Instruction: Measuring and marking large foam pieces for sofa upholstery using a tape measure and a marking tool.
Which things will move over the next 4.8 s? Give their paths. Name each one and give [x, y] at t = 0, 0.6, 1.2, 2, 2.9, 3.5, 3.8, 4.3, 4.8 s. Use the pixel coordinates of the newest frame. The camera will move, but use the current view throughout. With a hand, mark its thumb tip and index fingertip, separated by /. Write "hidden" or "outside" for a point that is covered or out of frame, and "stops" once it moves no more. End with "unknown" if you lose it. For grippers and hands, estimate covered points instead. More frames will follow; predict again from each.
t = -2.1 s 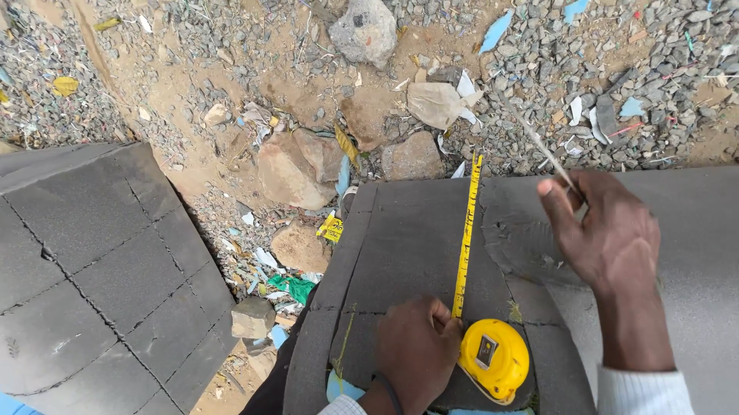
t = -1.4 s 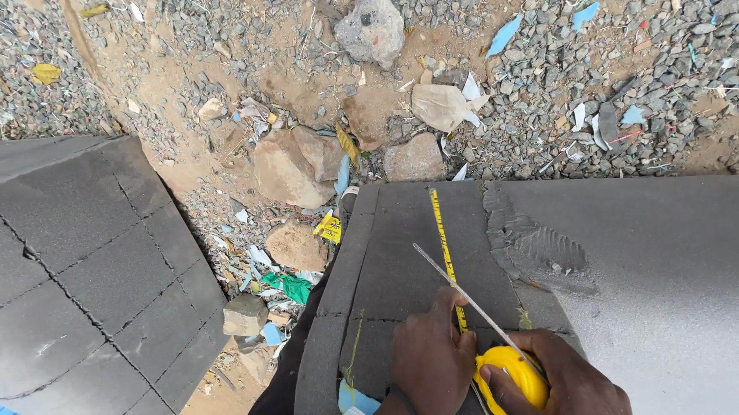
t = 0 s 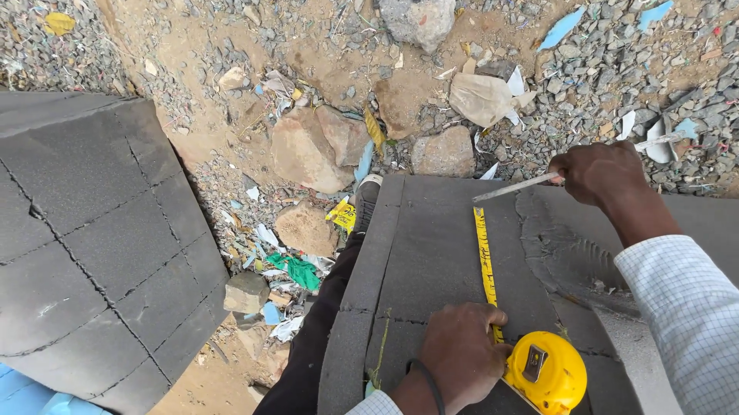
yellow tape measure: [546, 371] [546, 371] outside outside outside outside outside outside outside
thin metal hacksaw blade: [525, 184] [535, 192] [697, 349] outside outside outside outside outside outside
left hand: [507, 347]/[506, 317] [510, 349]/[506, 319] [547, 401]/[567, 387] outside outside outside outside outside outside
right hand: [574, 174]/[554, 172] [585, 178]/[559, 168] [622, 400]/[619, 335] outside outside outside outside outside outside

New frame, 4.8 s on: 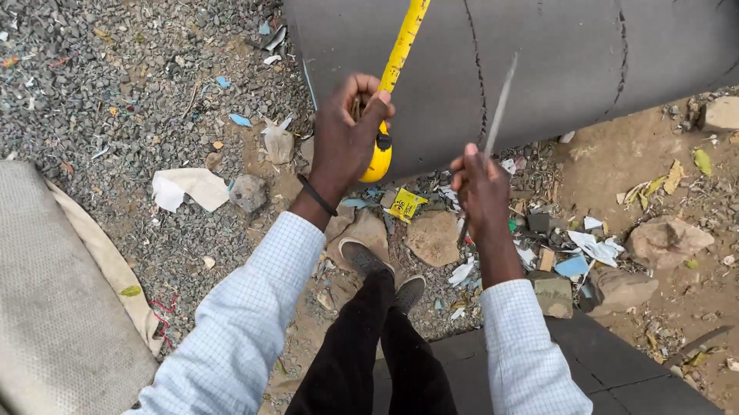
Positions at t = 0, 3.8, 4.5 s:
yellow tape measure: [374, 158] [400, 94] [476, 138]
thin metal hacksaw blade: [493, 136] hidden [522, 227]
left hand: [387, 93]/[385, 96] [452, 61]/[443, 57] [514, 145]/[506, 144]
right hand: [471, 148]/[455, 166] [481, 251]/[480, 254] [513, 225]/[506, 221]

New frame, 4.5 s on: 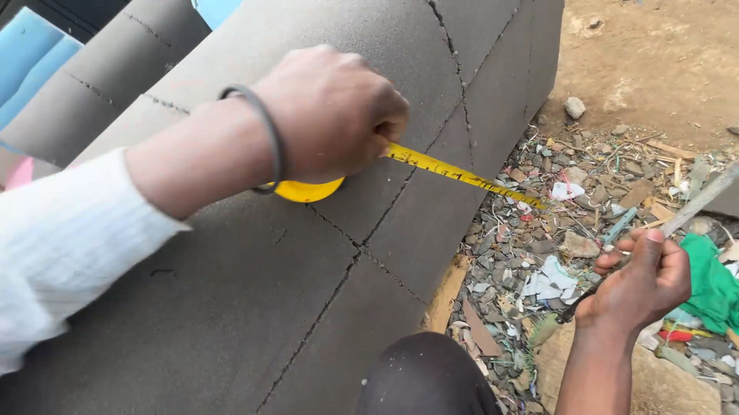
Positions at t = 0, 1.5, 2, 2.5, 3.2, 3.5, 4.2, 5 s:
yellow tape measure: [307, 181] [317, 171] [316, 177] [320, 184] stops
thin metal hacksaw blade: [676, 221] [546, 228] [569, 219] [494, 208] [485, 209] stops
left hand: [371, 128]/[363, 142] [387, 142]/[385, 154] [382, 145]/[383, 160] [380, 151]/[382, 165] stops
right hand: [655, 235]/[635, 242] [523, 240]/[526, 232] [537, 236]/[547, 226] [444, 234]/[412, 203] stops

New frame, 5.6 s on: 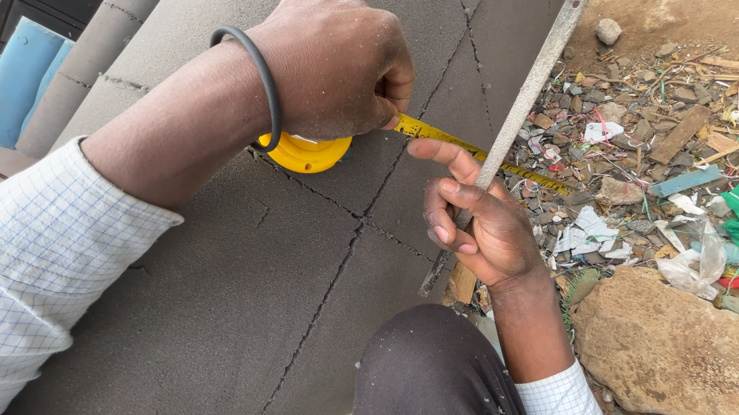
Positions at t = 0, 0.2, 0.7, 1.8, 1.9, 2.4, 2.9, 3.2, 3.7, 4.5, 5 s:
yellow tape measure: [307, 148] [306, 148] [306, 148] [314, 152] [314, 152] [316, 150] [320, 145] [325, 141] [326, 136] stops
thin metal hacksaw blade: [501, 145] [501, 145] [501, 145] [510, 143] [511, 143] [516, 141] [519, 127] [527, 117] [540, 117] [549, 119] [561, 131]
left hand: [373, 103]/[369, 123] [372, 100]/[366, 121] [377, 104]/[373, 122] [377, 104]/[373, 125] [379, 105]/[368, 124] [378, 105]/[375, 119] [394, 112]/[385, 120] [395, 111]/[392, 119] [392, 118]/[406, 120] [392, 121]/[406, 122] [388, 115]/[403, 117]
right hand: [445, 186]/[412, 152] [442, 186]/[411, 153] [443, 185]/[409, 152] [450, 184]/[415, 150] [449, 185]/[415, 150] [452, 184]/[419, 148] [442, 149]/[420, 146] [443, 130]/[438, 138] [454, 128]/[446, 141] [463, 128]/[454, 138] [484, 128]/[470, 137]

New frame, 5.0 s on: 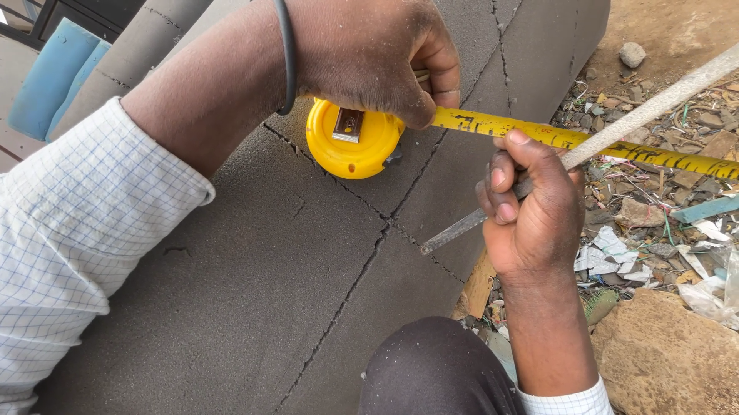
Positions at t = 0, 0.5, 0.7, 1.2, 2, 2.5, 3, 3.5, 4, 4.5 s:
yellow tape measure: [353, 135] [351, 135] [351, 137] [352, 139] [359, 142] [371, 150] [371, 153] [369, 152] [365, 140] [369, 144]
thin metal hacksaw blade: [593, 145] [611, 145] [618, 152] [621, 154] [622, 155] [615, 152] [609, 154] [606, 153] [630, 161] [589, 126]
left hand: [422, 119]/[435, 123] [414, 118]/[434, 125] [414, 117]/[435, 127] [417, 116]/[432, 122] [429, 112]/[429, 108] [440, 116]/[452, 116] [438, 118]/[447, 120] [436, 117]/[444, 123] [427, 115]/[438, 119] [428, 107]/[434, 109]
right hand: [514, 138]/[499, 147] [530, 136]/[514, 149] [540, 138]/[539, 171] [550, 135]/[547, 168] [547, 133]/[555, 146] [534, 133]/[542, 146] [531, 135]/[528, 156] [531, 134]/[525, 152] [565, 131]/[569, 160] [489, 174]/[449, 143]

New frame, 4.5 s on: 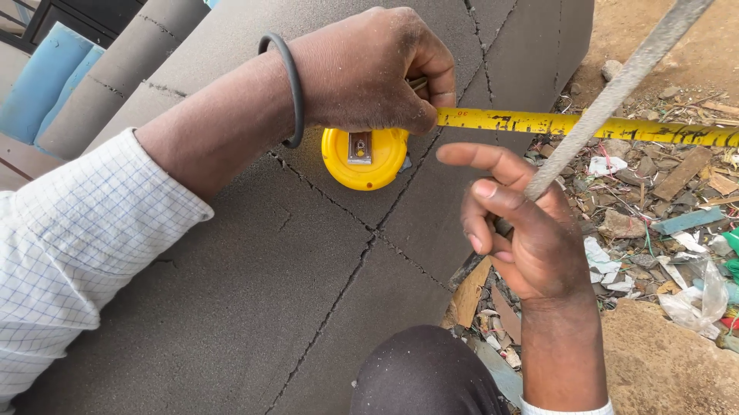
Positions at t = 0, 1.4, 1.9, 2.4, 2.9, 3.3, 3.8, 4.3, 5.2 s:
yellow tape measure: [365, 154] [363, 166] [363, 166] [363, 171] [364, 180] [353, 184] [348, 180] [347, 184] [360, 190]
thin metal hacksaw blade: [574, 141] [555, 138] [553, 139] [558, 140] [564, 142] [562, 141] [593, 147] [583, 146] [601, 149]
left hand: [421, 120]/[427, 122] [438, 130]/[453, 144] [445, 127]/[436, 145] [437, 129]/[441, 143] [455, 135]/[438, 144] [460, 141]/[447, 147] [449, 133]/[440, 136] [459, 142]/[444, 147] [469, 163]/[459, 149]
right hand: [480, 185]/[442, 154] [474, 182]/[442, 156] [473, 181]/[438, 154] [477, 181]/[441, 156] [481, 183]/[444, 160] [477, 186]/[436, 169] [505, 180]/[464, 158] [499, 183]/[457, 162] [496, 152]/[484, 172]

